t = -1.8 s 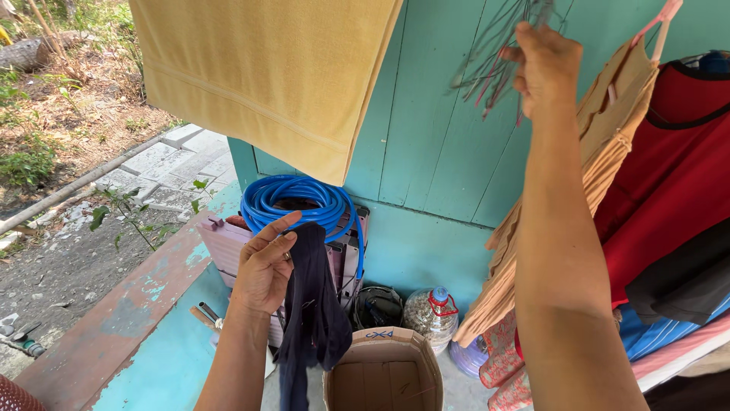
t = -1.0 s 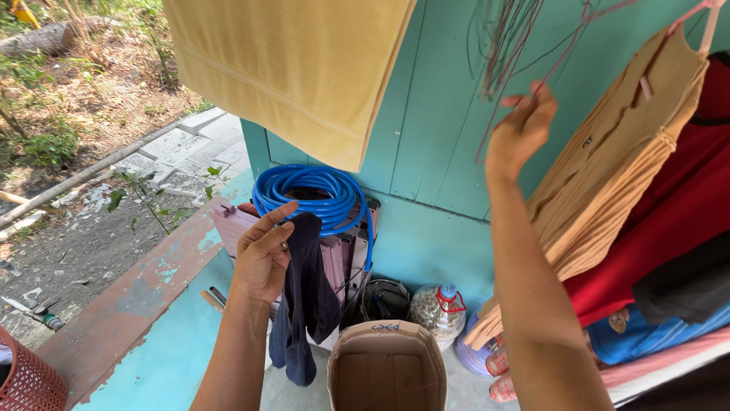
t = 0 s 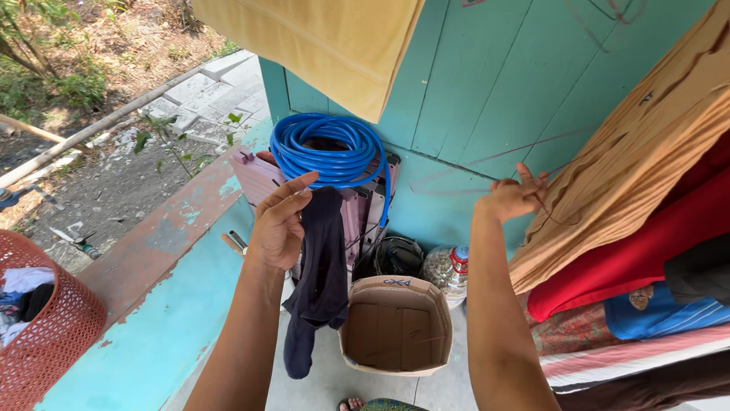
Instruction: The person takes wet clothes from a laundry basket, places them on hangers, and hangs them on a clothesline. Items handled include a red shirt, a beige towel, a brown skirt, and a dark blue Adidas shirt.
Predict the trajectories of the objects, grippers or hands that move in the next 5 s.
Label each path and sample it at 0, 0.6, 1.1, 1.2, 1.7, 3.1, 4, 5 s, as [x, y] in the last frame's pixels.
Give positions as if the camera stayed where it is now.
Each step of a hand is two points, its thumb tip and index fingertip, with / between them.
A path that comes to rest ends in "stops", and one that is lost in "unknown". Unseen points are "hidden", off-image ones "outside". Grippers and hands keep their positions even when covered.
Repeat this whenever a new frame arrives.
navy Adidas tank top: [319, 277] [298, 262] [216, 314] [217, 320] [152, 367] [192, 349] [172, 341] [172, 348]
pink wire hanger: [513, 171] [399, 191] [303, 202] [242, 232] [29, 300] [149, 280] [122, 280] [114, 287]
left hand: [306, 196]/[310, 177] [268, 187]/[269, 171] [216, 226]/[209, 206] [230, 238]/[219, 218] outside [29, 379]/[10, 363] [14, 348]/outside outside
right hand: [539, 179]/[540, 167] [418, 176]/[411, 180] [322, 177]/[319, 184] [266, 204]/[264, 208] [225, 296]/[206, 284] [221, 218]/[215, 210] [219, 200]/[212, 184] [215, 226]/[206, 215]

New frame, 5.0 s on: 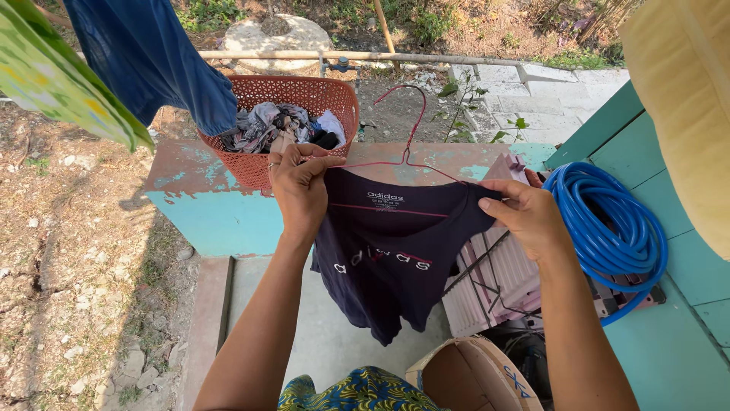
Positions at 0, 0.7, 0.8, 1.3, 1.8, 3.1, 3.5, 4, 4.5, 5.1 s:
navy Adidas tank top: [386, 253] [395, 256] [403, 264] [404, 263] [398, 241] [385, 244] [385, 249] [400, 247] [394, 243] [392, 229]
pink wire hanger: [399, 183] [416, 185] [419, 190] [428, 195] [441, 181] [417, 170] [416, 182] [434, 184] [433, 181] [435, 153]
left hand: [321, 170]/[339, 158] [326, 175]/[340, 164] [326, 184]/[342, 173] [343, 187]/[341, 176] [343, 163]/[345, 153] [322, 159]/[326, 146] [323, 167]/[335, 159] [334, 168]/[345, 160] [336, 159]/[340, 151] [345, 124]/[348, 117]
right hand: [484, 205]/[484, 190] [501, 193]/[510, 193] [501, 196]/[510, 195] [507, 203]/[515, 201] [519, 200]/[530, 193] [505, 180]/[514, 173] [501, 183]/[514, 169] [506, 183]/[506, 155] [493, 197]/[495, 184] [495, 160]/[501, 147]

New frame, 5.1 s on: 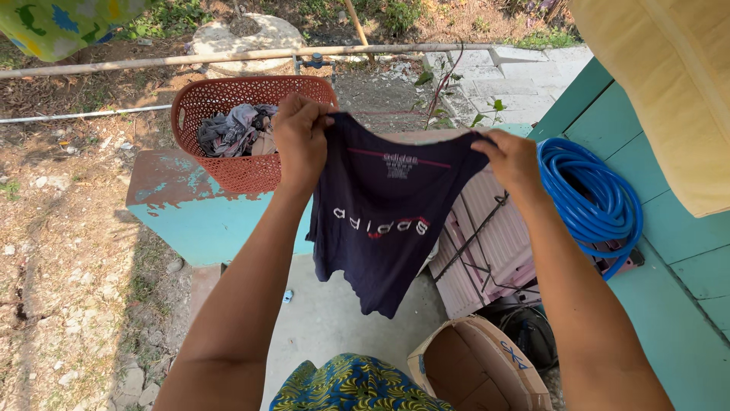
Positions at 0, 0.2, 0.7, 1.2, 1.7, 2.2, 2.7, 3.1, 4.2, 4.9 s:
navy Adidas tank top: [380, 217] [381, 196] [395, 248] [528, 353] outside outside outside outside outside hidden
pink wire hanger: [416, 139] [427, 112] [420, 186] [566, 257] outside outside outside outside hidden hidden
left hand: [325, 115]/[329, 108] [321, 100]/[324, 89] [344, 177]/[334, 166] [465, 207]/[480, 197] outside outside outside outside outside unknown
right hand: [475, 144]/[480, 131] [491, 134]/[495, 124] [511, 208]/[511, 195] [726, 350]/outside outside unknown

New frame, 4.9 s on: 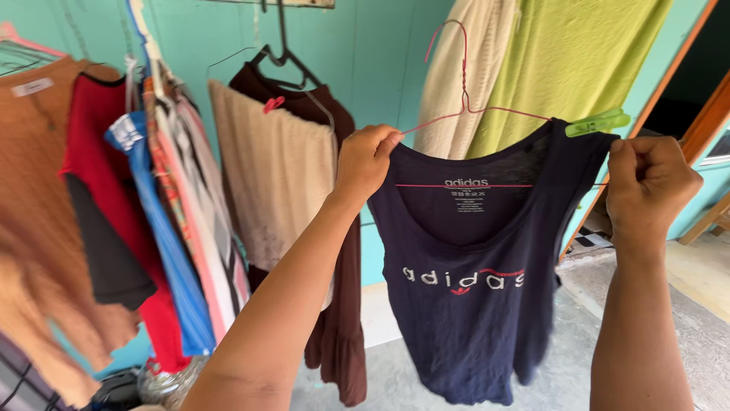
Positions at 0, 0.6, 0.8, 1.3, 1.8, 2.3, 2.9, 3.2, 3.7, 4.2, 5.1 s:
navy Adidas tank top: [470, 268] [405, 183] [383, 176] hidden hidden hidden hidden hidden hidden hidden hidden
pink wire hanger: [465, 137] [396, 67] [376, 67] hidden hidden hidden hidden hidden hidden hidden hidden
green clothespin: [597, 123] [468, 61] [435, 61] hidden hidden hidden hidden hidden hidden hidden hidden
left hand: [397, 135]/[395, 132] [345, 175]/[353, 171] [316, 196]/[326, 192] [40, 388]/[67, 364] unknown
right hand: [623, 143]/[624, 161] [482, 85]/[486, 91] [449, 82]/[452, 88] unknown

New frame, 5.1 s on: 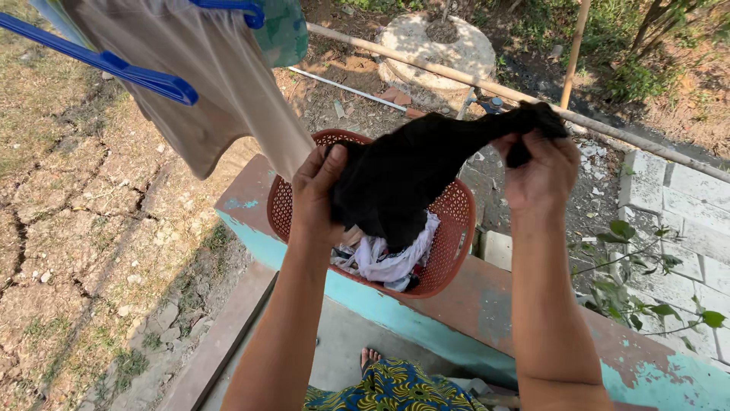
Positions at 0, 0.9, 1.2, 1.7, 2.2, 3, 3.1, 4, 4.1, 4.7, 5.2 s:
black shirt: [411, 171] [394, 395] outside outside outside outside outside outside outside outside outside
left hand: [339, 153]/[344, 154] [236, 296]/[249, 294] [243, 380]/[252, 365] outside outside outside outside outside outside outside outside
right hand: [529, 125]/[527, 113] outside outside outside outside outside outside outside outside outside outside

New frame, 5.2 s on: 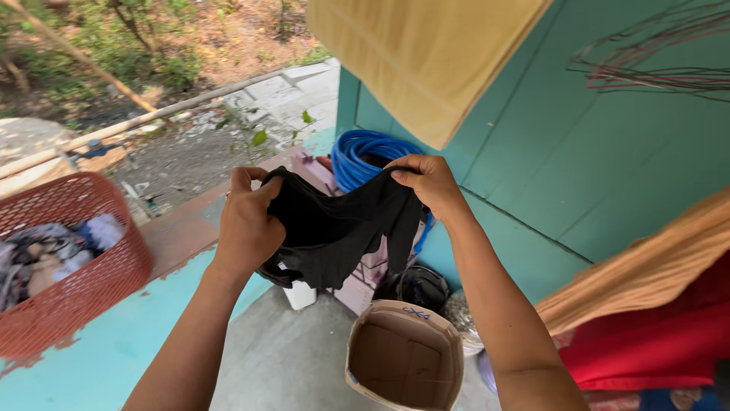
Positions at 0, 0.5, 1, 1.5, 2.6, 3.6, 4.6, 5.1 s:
black shirt: [336, 228] [397, 265] [396, 270] [369, 263] [375, 290] [402, 262] [519, 198] [511, 211]
bunch of wire hangers: [656, 59] [656, 59] [719, 43] [643, 0] [684, 49] [688, 56] outside outside
left hand: [262, 222]/[283, 183] [388, 189]/[410, 161] [392, 195]/[410, 169] [365, 203]/[384, 176] [361, 225]/[379, 199] [442, 166]/[443, 160] [644, 42]/[588, 74] [712, 46]/[715, 44]
right hand: [392, 175]/[386, 170] outside outside outside outside outside outside outside

